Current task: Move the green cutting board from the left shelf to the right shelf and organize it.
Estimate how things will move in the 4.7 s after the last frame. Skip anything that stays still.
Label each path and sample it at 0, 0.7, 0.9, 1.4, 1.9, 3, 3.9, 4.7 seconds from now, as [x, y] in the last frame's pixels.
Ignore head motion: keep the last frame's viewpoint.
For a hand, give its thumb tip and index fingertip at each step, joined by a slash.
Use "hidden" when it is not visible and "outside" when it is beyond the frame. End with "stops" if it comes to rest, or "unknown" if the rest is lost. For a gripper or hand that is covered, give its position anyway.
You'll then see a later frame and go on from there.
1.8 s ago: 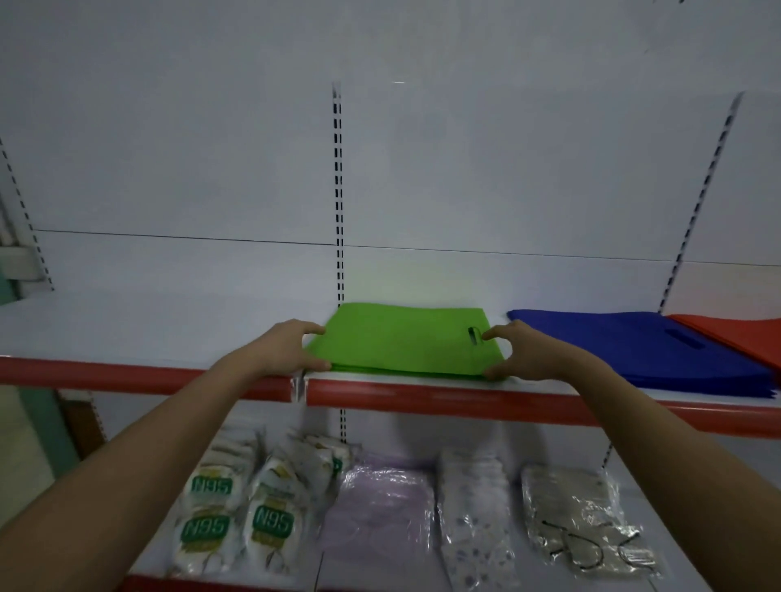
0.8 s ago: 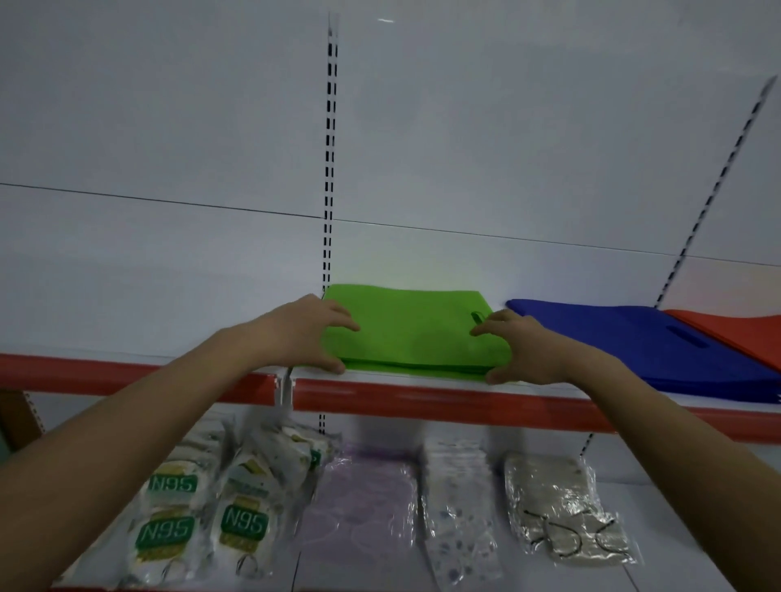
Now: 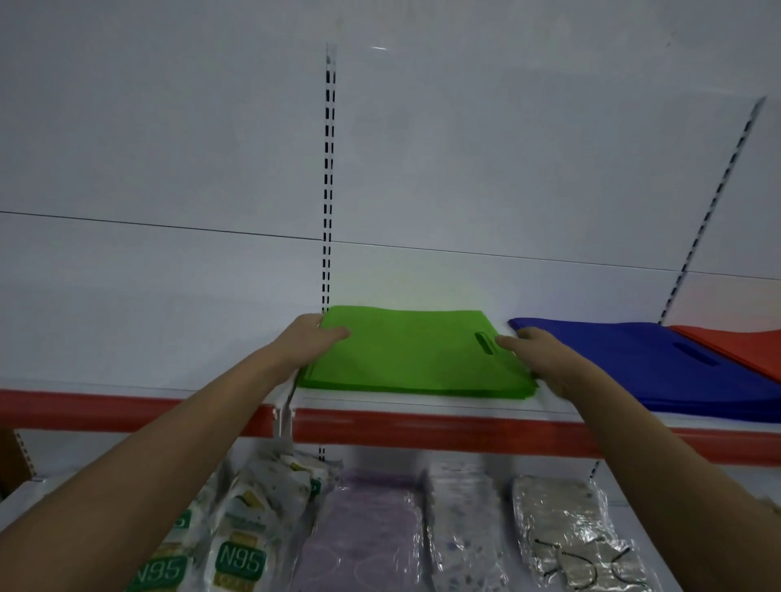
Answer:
stack of green non-woven bags: [412, 350] [409, 354] [413, 353] [416, 353] [415, 350] [411, 365] stops
left hand: [352, 327]/[331, 321] [350, 305]/[342, 313] [359, 302]/[350, 309] [370, 324]/[360, 293] [347, 390]/[366, 353] [375, 322]/[373, 306] [388, 331]/[380, 312] [392, 337]/[385, 320]
right hand: [494, 336]/[515, 333] [474, 312]/[489, 313] [476, 311]/[485, 315] [469, 328]/[467, 295] [498, 403]/[464, 347] [377, 324]/[376, 309] [426, 333]/[427, 316] [426, 332]/[428, 312]

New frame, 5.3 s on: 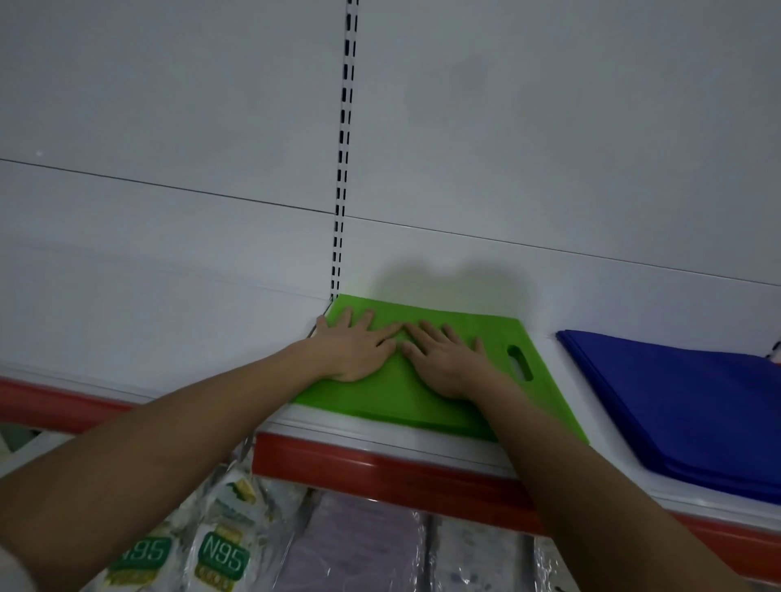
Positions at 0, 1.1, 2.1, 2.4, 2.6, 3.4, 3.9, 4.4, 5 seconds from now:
stack of green non-woven bags: [427, 369] [430, 364] [428, 361] [427, 359] [428, 359] [396, 352] stops
stack of blue non-woven bags: [696, 409] [696, 409] [696, 409] [696, 409] [696, 409] [696, 409] [725, 421] [727, 416] [671, 402]
left hand: [395, 337]/[397, 314] [400, 368]/[404, 339] [389, 360]/[400, 332] [389, 359]/[399, 332] [391, 362]/[399, 334] [674, 374]/[672, 344] outside/[766, 439] outside/[763, 429] [647, 364]/[606, 363]
right hand: [401, 341]/[407, 319] [472, 361]/[480, 332] [404, 379]/[416, 346] [445, 394]/[449, 353] [472, 395]/[473, 355] [684, 355]/[682, 367] outside outside outside

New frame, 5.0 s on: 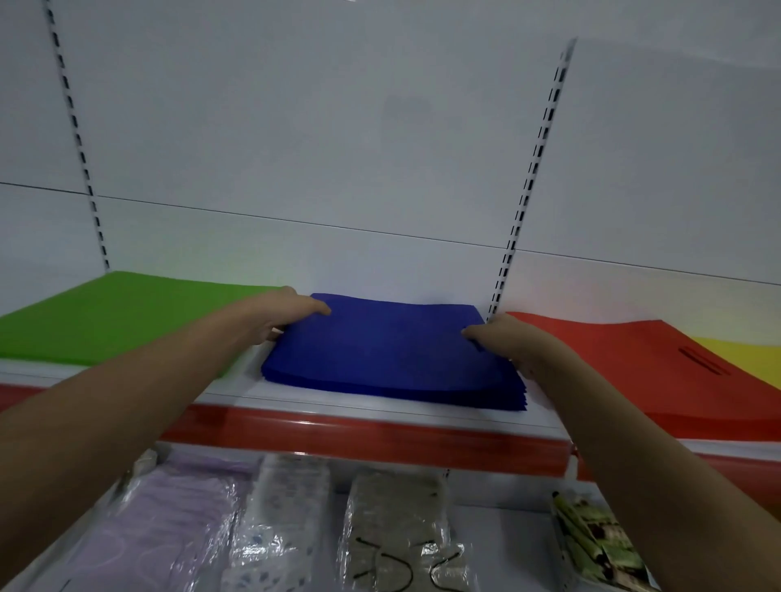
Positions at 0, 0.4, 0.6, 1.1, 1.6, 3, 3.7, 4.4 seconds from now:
stack of blue non-woven bags: [397, 348] [396, 348] [394, 347] [396, 347] [397, 347] [393, 348] [392, 357] [385, 361]
left hand: [330, 307]/[314, 312] [331, 312]/[315, 316] [331, 318]/[318, 319] [382, 400]/[411, 338] [404, 396]/[440, 347] [332, 292]/[324, 298] [348, 310]/[347, 295] [358, 318]/[358, 298]
right hand: [467, 337]/[483, 345] [478, 339]/[488, 345] [479, 335]/[485, 343] [481, 408]/[450, 341] [512, 413]/[469, 343] [463, 308]/[470, 314] [358, 311]/[358, 299] [375, 321]/[383, 304]

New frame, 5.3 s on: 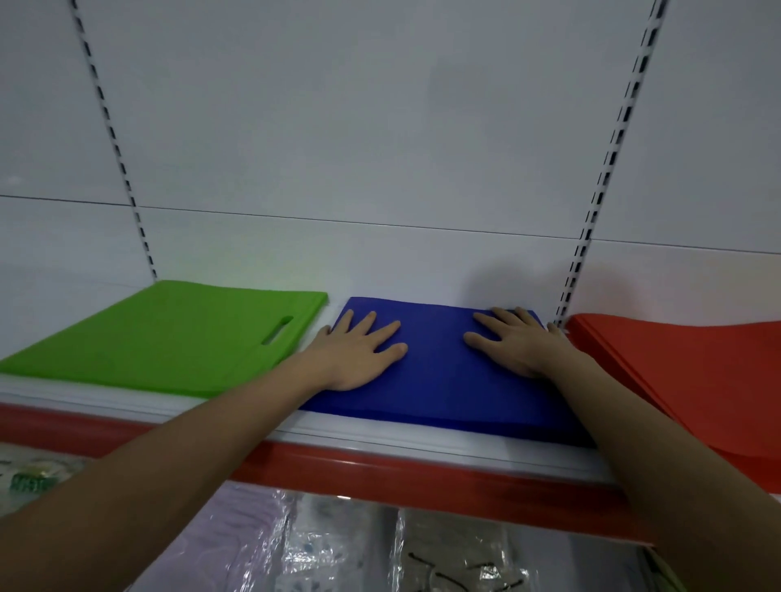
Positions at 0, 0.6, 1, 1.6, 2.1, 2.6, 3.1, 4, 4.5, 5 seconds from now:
left hand: [402, 347]/[396, 319] [387, 339]/[388, 315] [390, 343]/[392, 317] [398, 345]/[391, 326] [391, 362]/[392, 328] [385, 364]/[387, 340] [388, 367]/[393, 342] [383, 305]/[390, 291] [357, 416]/[376, 381] [371, 422]/[388, 367]
right hand: [465, 335]/[477, 313] [399, 341]/[399, 317] [408, 354]/[419, 326] [458, 360]/[470, 329] [458, 361]/[470, 329] [385, 356]/[393, 340] [415, 373]/[426, 339] [517, 330]/[518, 301] [565, 449]/[534, 380] [559, 433]/[541, 367]

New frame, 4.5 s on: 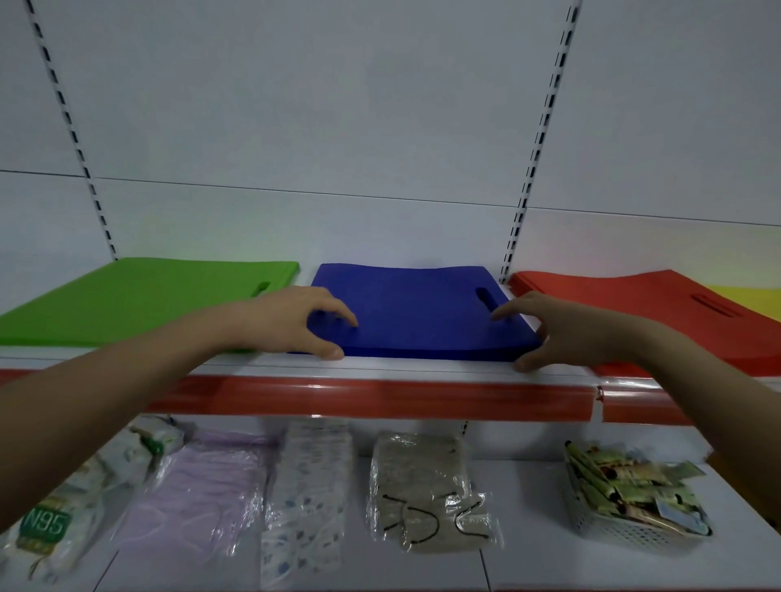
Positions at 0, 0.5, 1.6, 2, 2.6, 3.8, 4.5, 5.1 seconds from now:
stack of red non-woven bags: [647, 315] [647, 315] [757, 331] [752, 324] [756, 326] [715, 322] [697, 321] [684, 320]
left hand: [345, 353]/[359, 327] [359, 356]/[367, 315] [659, 371]/[635, 320] [635, 363]/[630, 322] [658, 365]/[659, 328] [606, 283]/[574, 297] [599, 278]/[547, 294] [586, 281]/[572, 289]
right hand: [512, 364]/[487, 317] [507, 350]/[492, 306] [752, 373]/[714, 326] [741, 368]/[703, 328] [749, 371]/[701, 327] [747, 311]/[737, 318] [740, 297]/[730, 311] [717, 298]/[719, 302]

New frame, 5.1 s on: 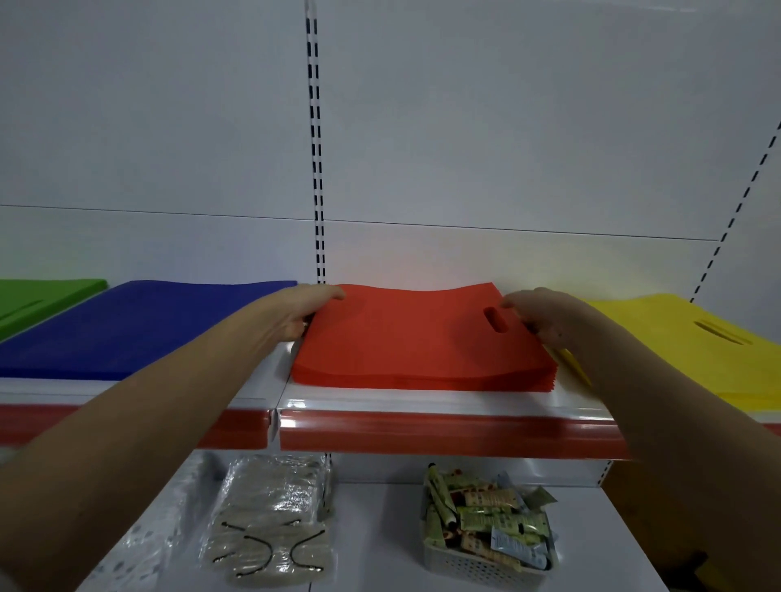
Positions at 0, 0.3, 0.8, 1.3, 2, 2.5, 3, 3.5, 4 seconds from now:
left hand: [348, 296]/[346, 304] [350, 285]/[347, 293] [389, 298]/[381, 287] [387, 306]/[378, 289] [388, 306]/[383, 291] [386, 311]/[377, 295] [381, 321]/[374, 301] [372, 318]/[372, 300] [373, 318]/[372, 301]
right hand: [503, 311]/[503, 316] [492, 296]/[490, 301] [399, 301]/[403, 294] [394, 306]/[392, 290] [439, 314]/[448, 293] [445, 314]/[452, 295] [436, 305]/[424, 288] [386, 324]/[391, 305] [440, 331]/[446, 306]

